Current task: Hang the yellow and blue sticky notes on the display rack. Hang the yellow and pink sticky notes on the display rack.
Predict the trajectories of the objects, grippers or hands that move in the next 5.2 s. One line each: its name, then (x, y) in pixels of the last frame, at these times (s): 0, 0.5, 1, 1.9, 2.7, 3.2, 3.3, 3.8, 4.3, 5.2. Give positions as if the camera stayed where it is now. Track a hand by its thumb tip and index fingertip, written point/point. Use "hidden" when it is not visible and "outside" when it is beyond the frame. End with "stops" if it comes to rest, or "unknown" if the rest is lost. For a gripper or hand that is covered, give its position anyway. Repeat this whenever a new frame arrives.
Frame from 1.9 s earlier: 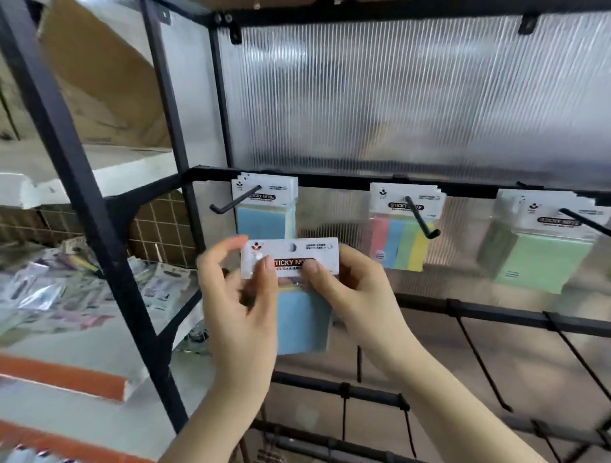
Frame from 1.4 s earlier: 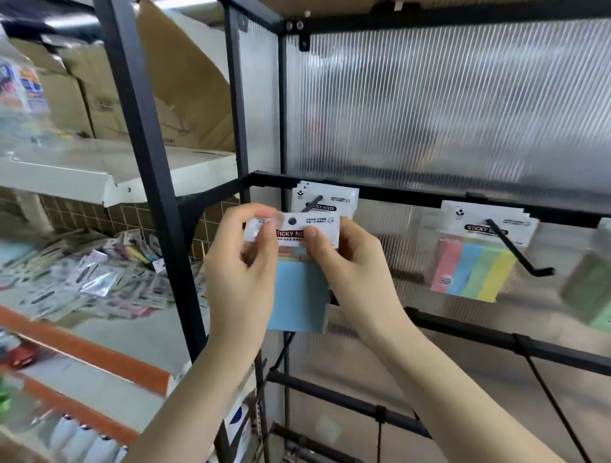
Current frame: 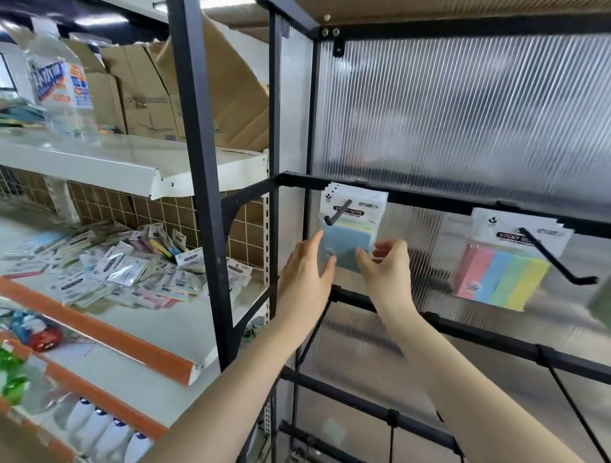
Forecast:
yellow sticky note pack: (124, 267) (124, 267) (124, 267) (124, 267) (124, 267) (124, 267) (124, 267) (124, 266) (117, 264) (151, 312)
pink strip sticky note pack: hidden hidden hidden (153, 297) (153, 297) (153, 297) (153, 297) (145, 292) (148, 291) (183, 333)
left hand: (334, 255)/(320, 226) (333, 274)/(322, 241) (289, 324)/(296, 312) (69, 335)/(88, 329) (105, 291)/(114, 279) (142, 290)/(131, 265) (143, 292)/(133, 266) (125, 277)/(125, 258) (108, 264)/(122, 253) (131, 330)/(140, 310)
right hand: (361, 246)/(378, 244) (364, 270)/(371, 281) (335, 310)/(325, 310) (118, 314)/(115, 314) (140, 297)/(150, 283) (152, 304)/(156, 280) (153, 305)/(155, 282) (138, 294)/(142, 289) (149, 285)/(152, 288) (174, 344)/(179, 330)

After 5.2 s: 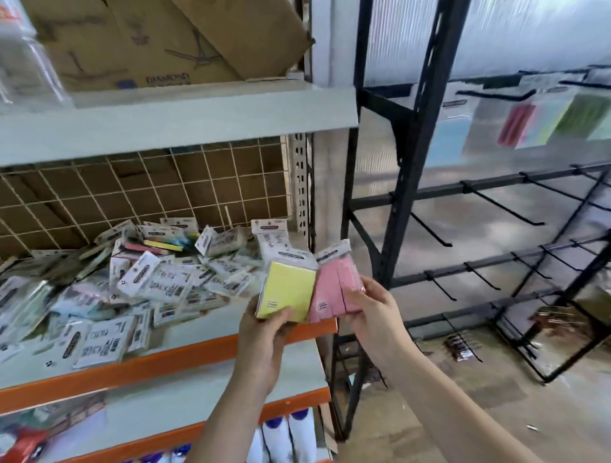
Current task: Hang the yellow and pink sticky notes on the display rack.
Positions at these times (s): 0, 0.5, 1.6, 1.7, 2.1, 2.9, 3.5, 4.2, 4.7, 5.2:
yellow sticky note pack: (288, 285) (411, 304) outside outside outside outside outside outside outside outside
pink strip sticky note pack: (336, 283) (495, 288) outside outside outside outside outside outside outside outside
left hand: (289, 310)/(282, 288) (432, 341)/(409, 310) outside outside outside outside outside outside outside outside
right hand: (345, 292)/(340, 280) (515, 305)/(515, 295) outside outside outside outside outside outside outside outside

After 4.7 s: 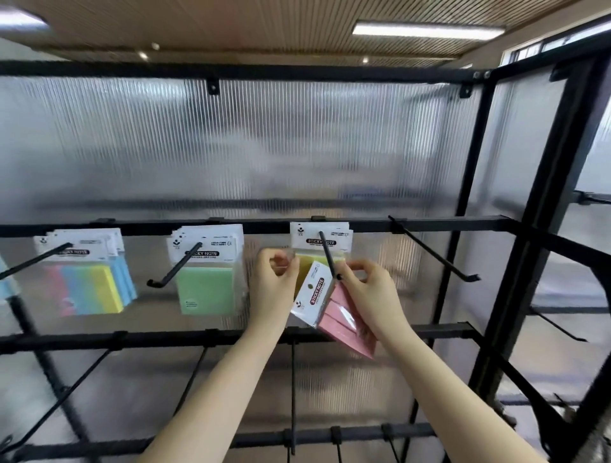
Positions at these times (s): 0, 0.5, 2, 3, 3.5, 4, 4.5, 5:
pink strip sticky note pack: (336, 310) (382, 345) (457, 321) (402, 269) stops
left hand: (293, 256)/(286, 255) (347, 321)/(350, 321) (433, 270)/(442, 288) (373, 311)/(377, 318) (289, 358)/(299, 364) outside outside outside
right hand: (338, 260)/(341, 266) (407, 301)/(393, 332) (463, 265)/(458, 289) (397, 312)/(401, 330) (309, 356)/(307, 366) (52, 448)/outside outside outside

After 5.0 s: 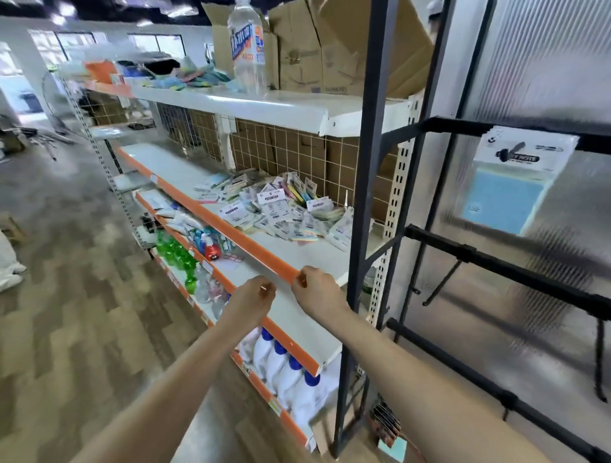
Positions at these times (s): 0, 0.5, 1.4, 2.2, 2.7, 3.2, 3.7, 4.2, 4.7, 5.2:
yellow sticky note pack: (275, 205) (275, 205) (275, 205) (267, 206) (284, 206) (282, 241) (311, 348) (568, 454) hidden hidden
pink sticky note pack: hidden (310, 228) (310, 228) (311, 228) (324, 227) (305, 264) (354, 402) outside hidden hidden
left hand: (267, 286)/(273, 289) (262, 245)/(268, 246) (277, 233)/(271, 219) (257, 205)/(262, 209) (274, 218)/(274, 211) (272, 253)/(282, 248) (314, 330)/(330, 337) (570, 419)/outside unknown
right hand: (298, 278)/(302, 288) (292, 249)/(290, 254) (290, 222)/(306, 219) (310, 223)/(310, 223) (313, 227)/(315, 231) (293, 260)/(300, 254) (335, 399)/(349, 398) unknown

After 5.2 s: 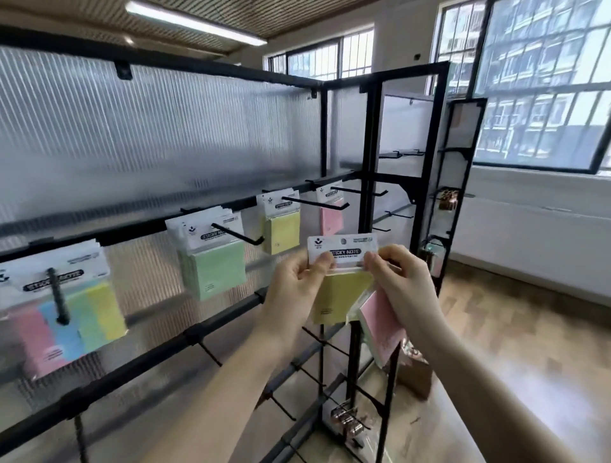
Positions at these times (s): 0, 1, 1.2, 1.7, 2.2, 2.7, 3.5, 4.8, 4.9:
yellow sticky note pack: (341, 280) (346, 232) (336, 233) (289, 219) stops
pink sticky note pack: (379, 323) (364, 252) (358, 251) (322, 251) (325, 258) (381, 230) (383, 217) (315, 214) (317, 218)
left hand: (332, 251)/(336, 265) (346, 200)/(350, 200) (331, 202)/(336, 211) (283, 219)/(269, 216) (285, 234)/(284, 246) (376, 208)/(377, 220) (388, 188)/(374, 212) (321, 237)/(310, 234) (320, 245)/(308, 242)
right hand: (363, 254)/(362, 267) (344, 204)/(349, 221) (337, 207)/(346, 223) (305, 214)/(310, 213) (323, 221)/(325, 235) (385, 203)/(393, 208) (385, 187)/(387, 197) (334, 224)/(335, 221) (334, 234)/(333, 237)

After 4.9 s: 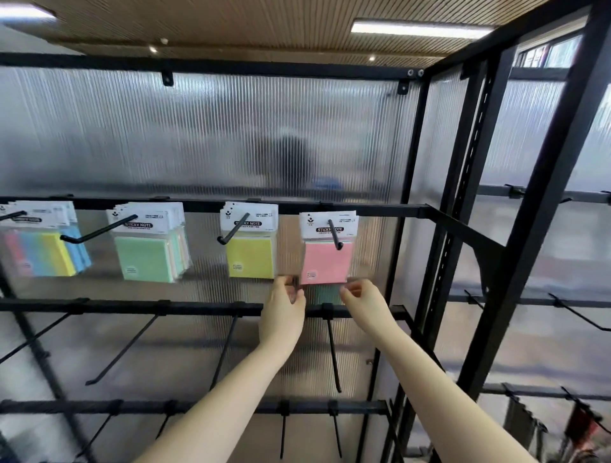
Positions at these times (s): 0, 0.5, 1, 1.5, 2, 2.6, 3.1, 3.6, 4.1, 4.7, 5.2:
left hand: (300, 287)/(293, 277) (215, 315)/(220, 308) outside/(5, 345) outside outside outside outside outside outside outside outside
right hand: (340, 285)/(344, 288) (260, 314)/(254, 315) (45, 337)/(50, 343) outside outside outside outside outside outside outside outside

